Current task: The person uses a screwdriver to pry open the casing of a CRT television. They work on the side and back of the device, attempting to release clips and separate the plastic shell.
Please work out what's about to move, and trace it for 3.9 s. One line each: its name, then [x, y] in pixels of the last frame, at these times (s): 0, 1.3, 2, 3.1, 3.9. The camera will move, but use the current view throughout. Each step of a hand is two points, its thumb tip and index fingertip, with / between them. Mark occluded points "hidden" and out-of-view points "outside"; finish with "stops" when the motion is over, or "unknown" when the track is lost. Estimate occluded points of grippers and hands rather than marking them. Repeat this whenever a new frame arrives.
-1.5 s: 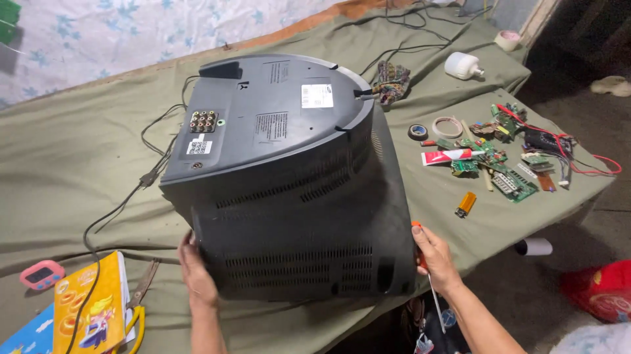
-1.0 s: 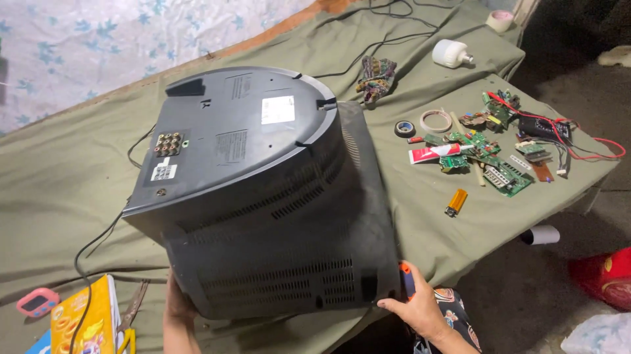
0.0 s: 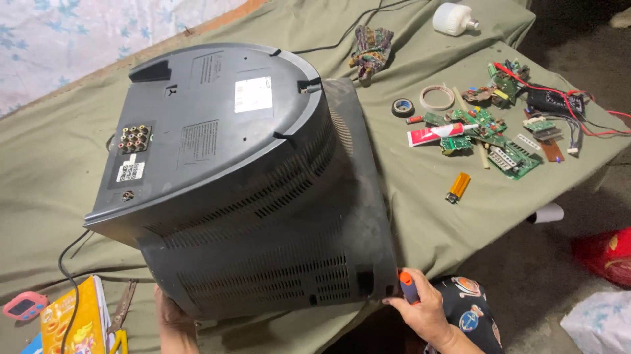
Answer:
black CRT television: [251, 189] [277, 165] [240, 160] stops
orange and blue screwdriver: [409, 289] [439, 221] [369, 287] [51, 326] [89, 328]
left hand: [164, 342]/[180, 331] [173, 320]/[177, 288] [204, 304]/[204, 278] [200, 299]/[206, 275] [192, 299]/[195, 284]
right hand: [389, 301]/[399, 273] [427, 237]/[428, 212] [365, 262]/[361, 245] [64, 337]/[47, 328] [98, 338]/[84, 328]

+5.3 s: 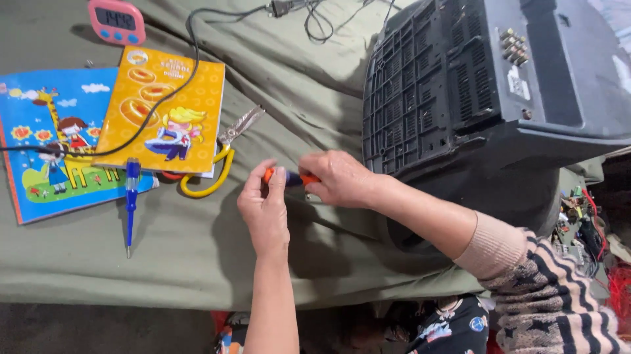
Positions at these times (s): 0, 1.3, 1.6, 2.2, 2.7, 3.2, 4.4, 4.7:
orange and blue screwdriver: [301, 179] outside outside outside outside [622, 285] [441, 290] [474, 259]
left hand: [280, 170]/[273, 162] [429, 174]/[429, 139] [436, 168]/[435, 143] [430, 162]/[424, 145] [427, 162]/[419, 144] [432, 185]/[423, 154] [397, 251]/[401, 258] [452, 266]/[462, 256]
right hand: [308, 188]/[309, 179] [617, 248]/outside outside outside outside [616, 303]/outside [474, 314]/[490, 316] [475, 254]/[491, 260]

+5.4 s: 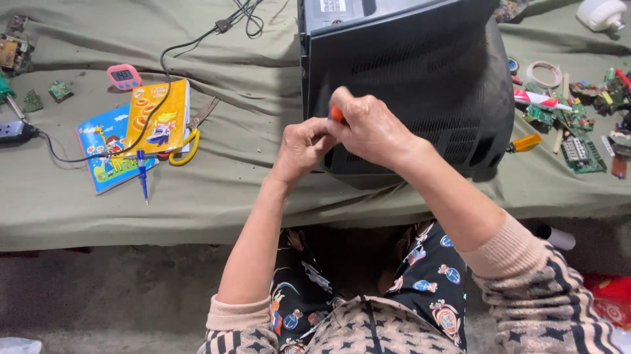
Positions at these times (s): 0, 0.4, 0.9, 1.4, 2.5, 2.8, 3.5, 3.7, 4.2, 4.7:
orange and blue screwdriver: [335, 117] [333, 109] [335, 108] [336, 107] [388, 119] [427, 178] [416, 221] [415, 224] [427, 212] [356, 144]
left hand: [337, 138]/[341, 138] [337, 130]/[333, 137] [341, 134]/[341, 125] [340, 131]/[342, 133] [305, 172]/[311, 160] [324, 204]/[326, 176] [337, 195]/[323, 165] [339, 194]/[327, 164] [338, 202]/[324, 165] [318, 193]/[307, 171]
right hand: [331, 122]/[336, 114] [322, 112]/[343, 108] [334, 119]/[336, 110] [325, 112]/[339, 105] [404, 96]/[421, 97] [446, 168]/[461, 165] [430, 224]/[442, 208] [427, 226]/[436, 212] [449, 217]/[458, 199] [367, 149]/[368, 130]

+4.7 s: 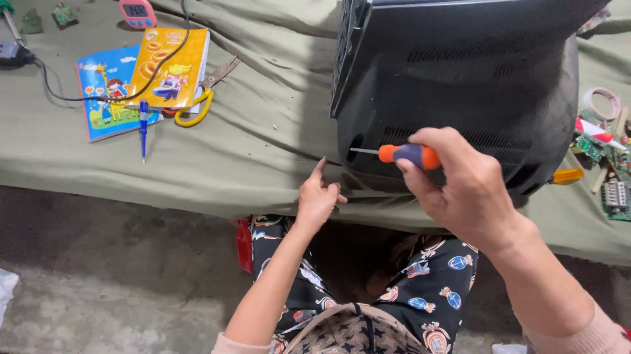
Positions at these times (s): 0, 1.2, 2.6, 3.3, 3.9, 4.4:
orange and blue screwdriver: [396, 153] [378, 123] [377, 120] [387, 115] [376, 119] [375, 125]
left hand: [331, 189]/[323, 162] [369, 145]/[380, 130] [382, 128]/[377, 128] [383, 139]/[388, 132] [378, 133]/[363, 142] [379, 136]/[378, 141]
right hand: [409, 162]/[417, 140] [375, 131]/[382, 114] [379, 129]/[371, 107] [384, 122]/[383, 114] [368, 108]/[385, 117] [381, 121]/[381, 115]

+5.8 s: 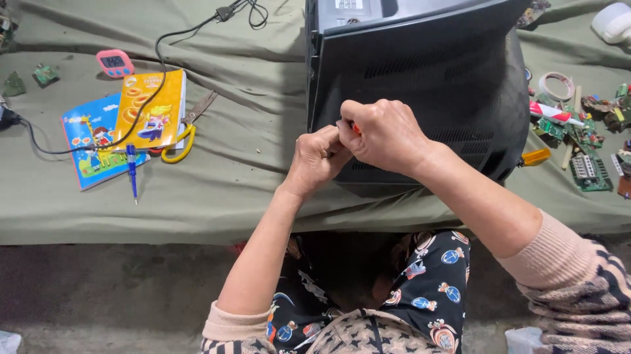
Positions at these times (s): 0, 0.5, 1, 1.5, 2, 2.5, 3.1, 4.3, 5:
orange and blue screwdriver: [353, 129] [346, 131] [345, 133] [348, 132] [349, 142] [350, 141] [351, 140] [357, 131] [358, 131]
left hand: [359, 148]/[346, 156] [355, 147]/[351, 153] [357, 146]/[354, 144] [354, 143]/[354, 140] [358, 150]/[355, 148] [356, 145]/[353, 148] [360, 149]/[358, 144] [360, 150]/[359, 141] [358, 149]/[360, 138]
right hand: [349, 119]/[359, 130] [346, 131]/[351, 129] [349, 130]/[352, 128] [347, 141]/[337, 120] [352, 132]/[358, 136] [351, 129]/[361, 127] [360, 142]/[350, 135] [358, 136]/[356, 130] [357, 135]/[359, 128]

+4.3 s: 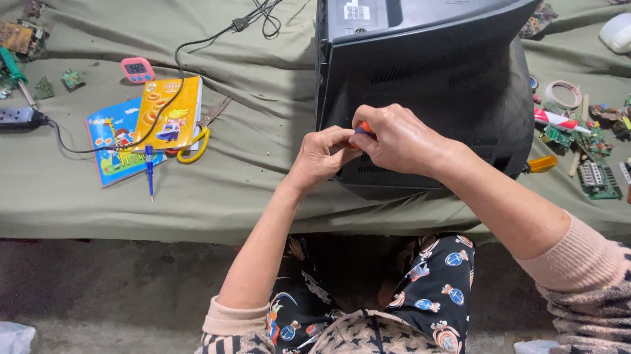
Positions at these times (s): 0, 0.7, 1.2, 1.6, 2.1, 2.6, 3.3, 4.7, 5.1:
orange and blue screwdriver: [359, 134] [360, 133] [356, 137] [360, 134] [357, 135] [352, 142] [355, 141] [353, 145] [348, 151]
left hand: [362, 152]/[361, 143] [360, 151]/[362, 141] [360, 152]/[359, 141] [362, 152]/[359, 146] [363, 149]/[361, 145] [358, 154]/[351, 153] [360, 155]/[360, 142] [355, 160]/[355, 150] [349, 152]/[355, 153]
right hand: [359, 139]/[358, 133] [359, 138]/[361, 131] [362, 148]/[358, 136] [360, 142]/[357, 139] [359, 136]/[368, 127] [364, 143]/[353, 132] [364, 141]/[355, 136] [357, 146]/[364, 142] [361, 148]/[350, 150]

